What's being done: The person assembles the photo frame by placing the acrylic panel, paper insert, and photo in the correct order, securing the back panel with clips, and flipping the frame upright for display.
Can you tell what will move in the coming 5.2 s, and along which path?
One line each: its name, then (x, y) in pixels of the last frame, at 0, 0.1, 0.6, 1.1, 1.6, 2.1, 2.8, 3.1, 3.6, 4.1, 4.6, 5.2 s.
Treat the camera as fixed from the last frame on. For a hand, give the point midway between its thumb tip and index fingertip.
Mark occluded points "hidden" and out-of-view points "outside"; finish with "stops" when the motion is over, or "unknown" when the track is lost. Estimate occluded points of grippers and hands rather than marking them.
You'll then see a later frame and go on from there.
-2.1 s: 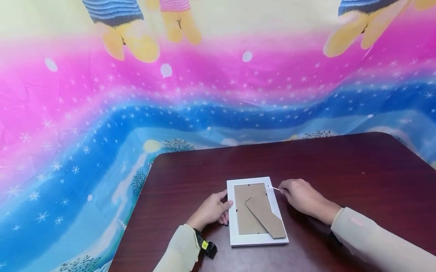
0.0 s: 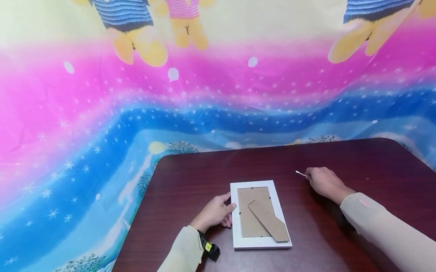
white photo frame: (260, 214) (260, 214) (260, 214) (260, 214) (260, 214) (260, 214) (260, 214) (260, 214) (257, 212) (259, 206) (257, 202) (255, 199)
dark-handled screwdriver: (303, 175) (303, 175) (302, 173) (302, 174) (301, 173) (332, 187) stops
left hand: (237, 199) (237, 199) (236, 199) (236, 199) (237, 199) (236, 199) (237, 200) (237, 200) (236, 196) (235, 193) (236, 190) (238, 187)
right hand: (309, 178) (309, 178) (309, 177) (309, 178) (309, 172) (294, 185) (279, 202) (278, 203) (279, 203) (279, 194) (278, 188) (276, 183)

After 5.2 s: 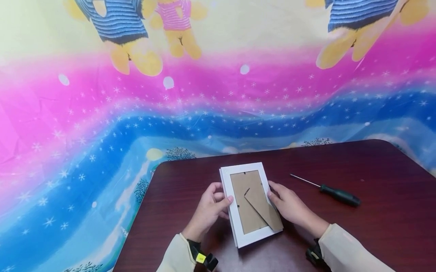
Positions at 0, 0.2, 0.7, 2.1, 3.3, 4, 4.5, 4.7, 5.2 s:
white photo frame: (251, 202) (248, 200) (240, 190) (242, 172) (246, 172) (247, 179) (244, 181) stops
left hand: (233, 192) (232, 189) (232, 182) (248, 177) (252, 173) (224, 165) (221, 163) (223, 166) (224, 172)
right hand: (271, 187) (270, 185) (263, 182) (248, 195) (258, 193) (262, 197) (262, 201) (261, 202) (268, 192)

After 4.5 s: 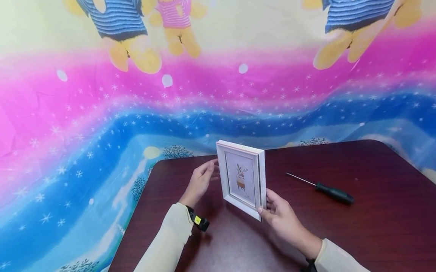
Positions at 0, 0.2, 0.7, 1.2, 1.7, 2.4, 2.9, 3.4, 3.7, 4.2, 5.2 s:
left hand: (219, 162) (221, 164) (221, 170) (221, 174) (222, 176) (220, 176) (224, 182) (221, 179) (222, 179) (223, 175) (226, 170)
right hand: (259, 198) (258, 200) (265, 190) (268, 178) (265, 166) stops

